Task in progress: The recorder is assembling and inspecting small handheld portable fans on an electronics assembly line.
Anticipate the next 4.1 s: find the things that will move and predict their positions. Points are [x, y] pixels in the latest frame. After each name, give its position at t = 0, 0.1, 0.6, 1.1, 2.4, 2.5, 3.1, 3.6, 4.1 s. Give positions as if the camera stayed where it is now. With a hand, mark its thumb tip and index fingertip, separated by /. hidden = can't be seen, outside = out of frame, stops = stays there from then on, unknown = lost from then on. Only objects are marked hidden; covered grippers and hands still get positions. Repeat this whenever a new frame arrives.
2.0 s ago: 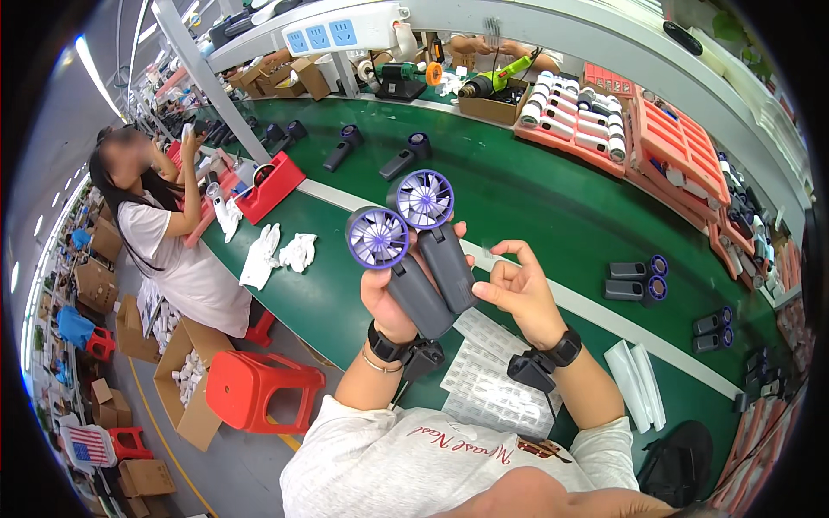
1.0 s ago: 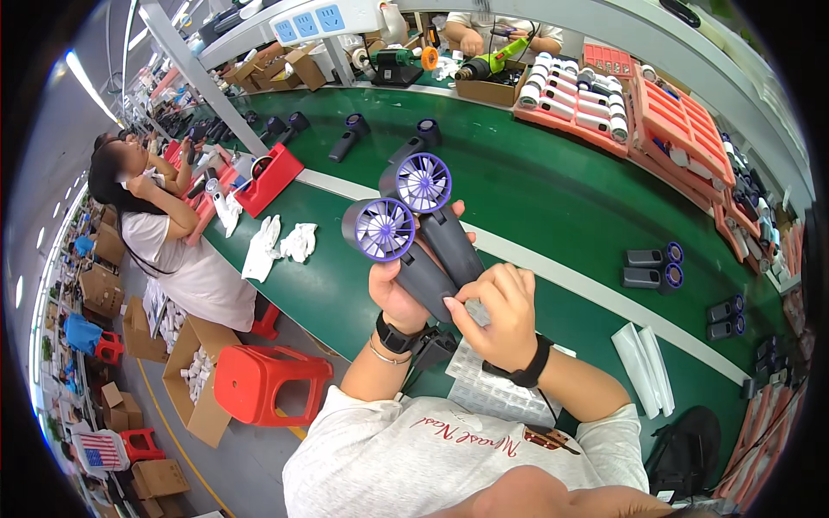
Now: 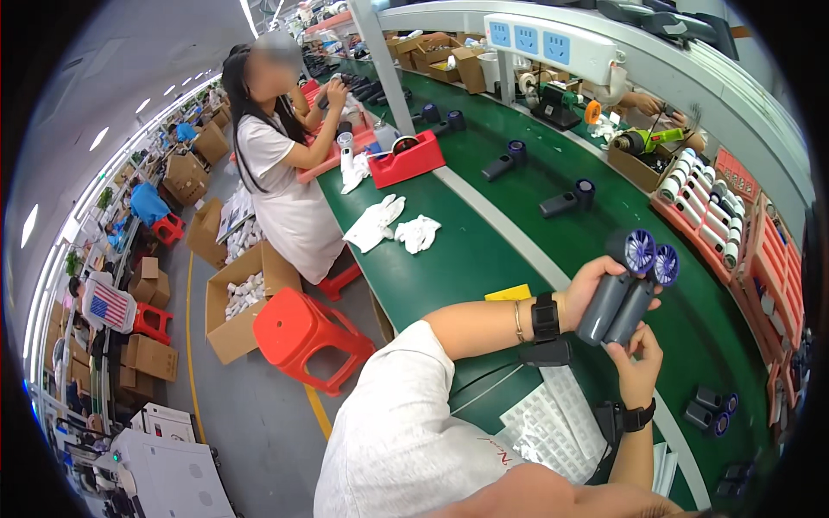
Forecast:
pair of gray and purple handheld fans: [627, 293] [642, 294] [652, 312] [659, 321] stops
pair of gray and purple handheld fans: [538, 179] [538, 179] [538, 179] [538, 179] [538, 179] [538, 179] [538, 179] [569, 203] [592, 218]
narrow white sticker strip: [570, 404] [570, 404] [570, 404] [599, 365] [567, 360] [565, 361] [557, 379] stops
left hand: [618, 264]/[648, 270] [635, 271]/[664, 279] [636, 335]/[652, 312] [583, 350]/[593, 330] [576, 322]/[577, 320] [575, 322]/[576, 320] [565, 343]/[561, 324] [554, 217]/[546, 199] [599, 229]/[585, 214]
right hand: [608, 344]/[629, 356] [629, 340]/[642, 356] [599, 394]/[612, 389] [574, 390]/[593, 367] [584, 369]/[608, 332] [584, 366]/[609, 330] [603, 363]/[619, 332] [607, 363]/[619, 336] [598, 365]/[609, 336]

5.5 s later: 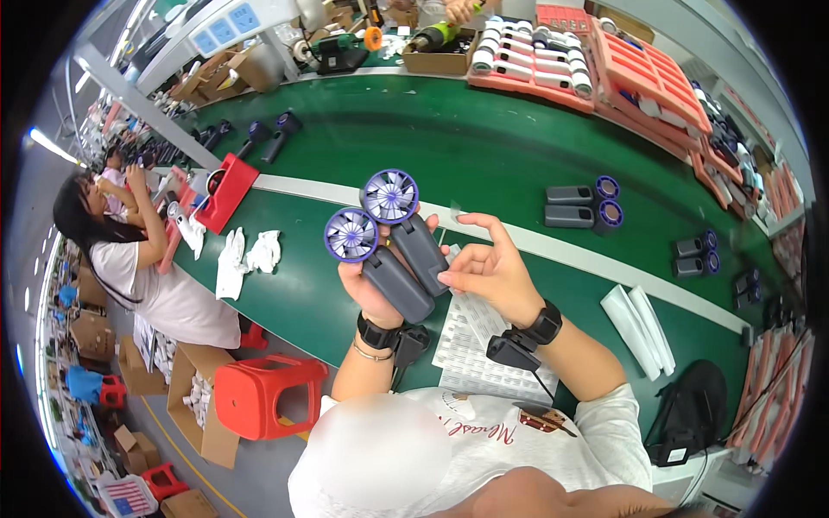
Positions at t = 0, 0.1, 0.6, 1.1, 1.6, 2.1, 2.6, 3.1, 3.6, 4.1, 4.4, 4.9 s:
pair of gray and purple handheld fans: [392, 246] [396, 248] [390, 249] [375, 244] [353, 251] [355, 253] [376, 236] [468, 163] [478, 169] stops
narrow white sticker strip: [474, 311] [474, 311] [474, 311] [474, 311] [474, 311] [474, 311] [474, 311] [474, 311] [455, 269] [447, 294] [455, 301] [459, 311]
left hand: [350, 254]/[388, 211] [350, 258]/[388, 217] [344, 258]/[380, 221] [350, 261]/[381, 227] [362, 259]/[397, 213] [363, 251]/[405, 206] [386, 226]/[421, 201] [473, 187]/[474, 158] [446, 209]/[454, 209] [436, 237]/[440, 247] [444, 245]/[450, 260] [447, 248]/[458, 256]
right hand: [448, 280]/[460, 222] [447, 282]/[459, 224] [447, 275]/[457, 227] [421, 302]/[427, 296] [424, 296]/[437, 288] [430, 292]/[456, 266] [457, 299]/[475, 268] [469, 306]/[483, 280] [470, 280]/[487, 257] [454, 272]/[461, 261] [460, 258]/[467, 230] [466, 266]/[468, 241]

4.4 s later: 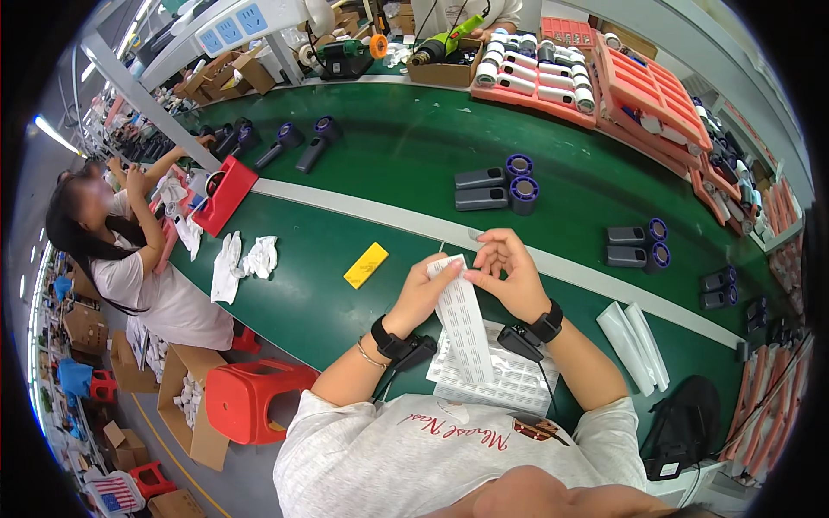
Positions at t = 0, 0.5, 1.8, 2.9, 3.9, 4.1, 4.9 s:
left hand: [455, 261]/[459, 276] [455, 263]/[466, 271] [417, 303]/[416, 284] outside outside outside [277, 498]/[261, 508]
right hand: [471, 275]/[479, 247] [475, 282]/[479, 258] [495, 260]/[505, 218] [501, 253]/[507, 217] [501, 258]/[506, 221] [502, 261]/[506, 225] [495, 267]/[499, 231]

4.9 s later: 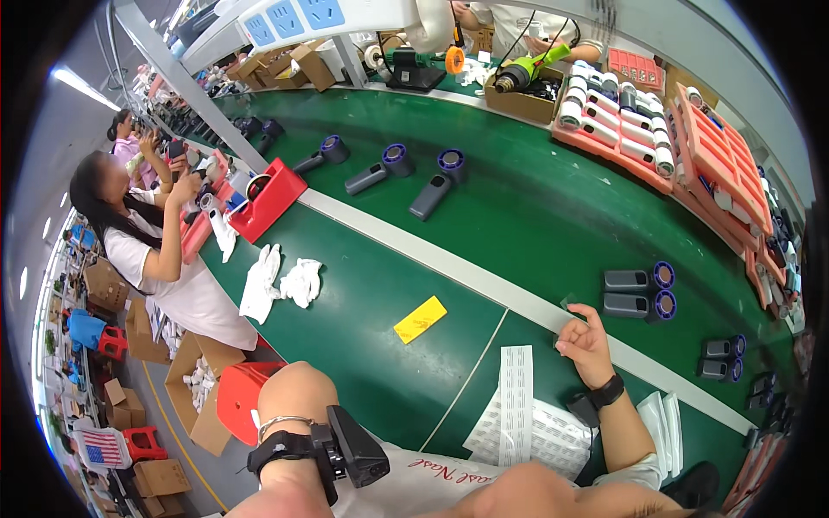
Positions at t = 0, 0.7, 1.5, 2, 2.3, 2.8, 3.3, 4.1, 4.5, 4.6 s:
pair of gray and purple handheld fans: [409, 176] [409, 176] [409, 176] [460, 182] [472, 196] [465, 363] [467, 411] [430, 405] [489, 380] [523, 325]
left hand: outside [361, 308]/[375, 315] [389, 221]/[400, 242] [480, 199]/[454, 181] [487, 212]/[470, 189] [412, 361]/[466, 299] [410, 402]/[463, 348] [386, 381]/[434, 326] [449, 342]/[504, 294] [491, 308]/[527, 273]
right hand: [558, 346]/[568, 307] [560, 341]/[570, 302] [557, 343]/[566, 303] [549, 345]/[559, 307] [552, 336]/[565, 299] [519, 383]/[542, 322] [521, 385]/[555, 338] [473, 407]/[484, 395] [499, 365]/[532, 372] [519, 353]/[548, 362]

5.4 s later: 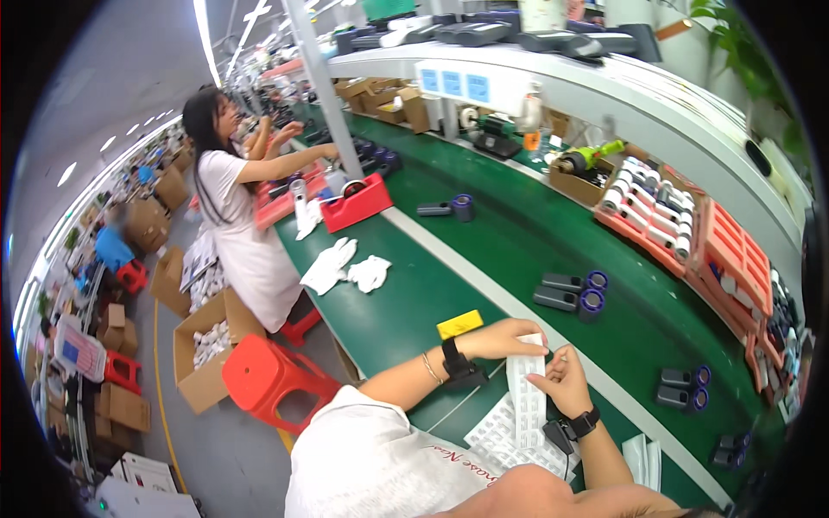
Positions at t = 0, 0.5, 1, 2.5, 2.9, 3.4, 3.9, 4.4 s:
left hand: [542, 347]/[543, 338] [534, 354]/[524, 354] [538, 352]/[527, 356] [540, 356]/[535, 358] [528, 349]/[521, 352] stops
right hand: [531, 379]/[554, 364] [530, 377]/[548, 364] [537, 372]/[549, 361] [544, 365]/[547, 363] [544, 352]/[546, 349] [525, 370]/[540, 339] [528, 363]/[548, 328] [540, 356]/[560, 320]

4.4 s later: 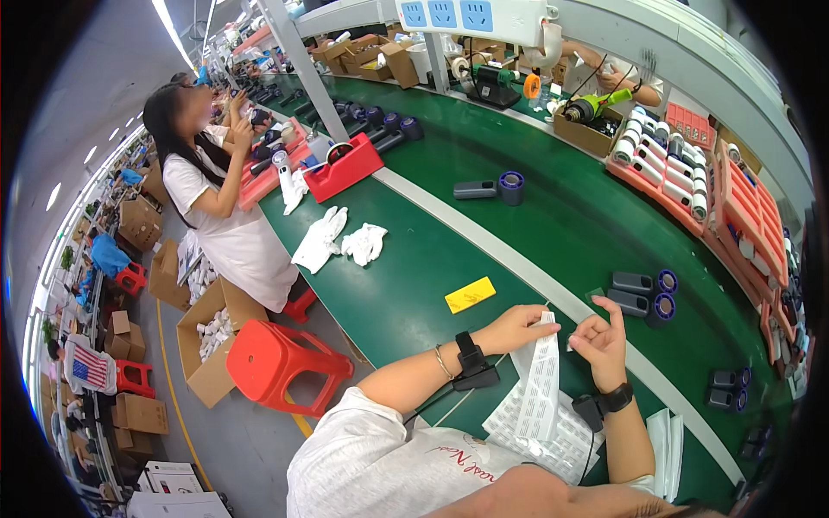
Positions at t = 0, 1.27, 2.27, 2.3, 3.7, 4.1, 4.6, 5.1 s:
pair of gray and purple handheld fans: [492, 189] [492, 189] [492, 189] [492, 189] [439, 159] [485, 194] [487, 299] [508, 313]
narrow white sticker strip: [540, 378] [558, 377] [548, 387] stops
left hand: [555, 328]/[546, 334] [553, 334]/[558, 323] [523, 276]/[527, 255] [519, 256]/[521, 235] [451, 179]/[441, 167] [483, 205]/[489, 189] [449, 284]/[497, 257] [456, 299]/[509, 264]
right hand: [570, 341]/[590, 297] [584, 330]/[600, 289] [583, 330]/[592, 294] [582, 329]/[591, 293] [588, 334]/[588, 305] [584, 326]/[584, 298] [550, 338]/[569, 283] [539, 348]/[567, 290]

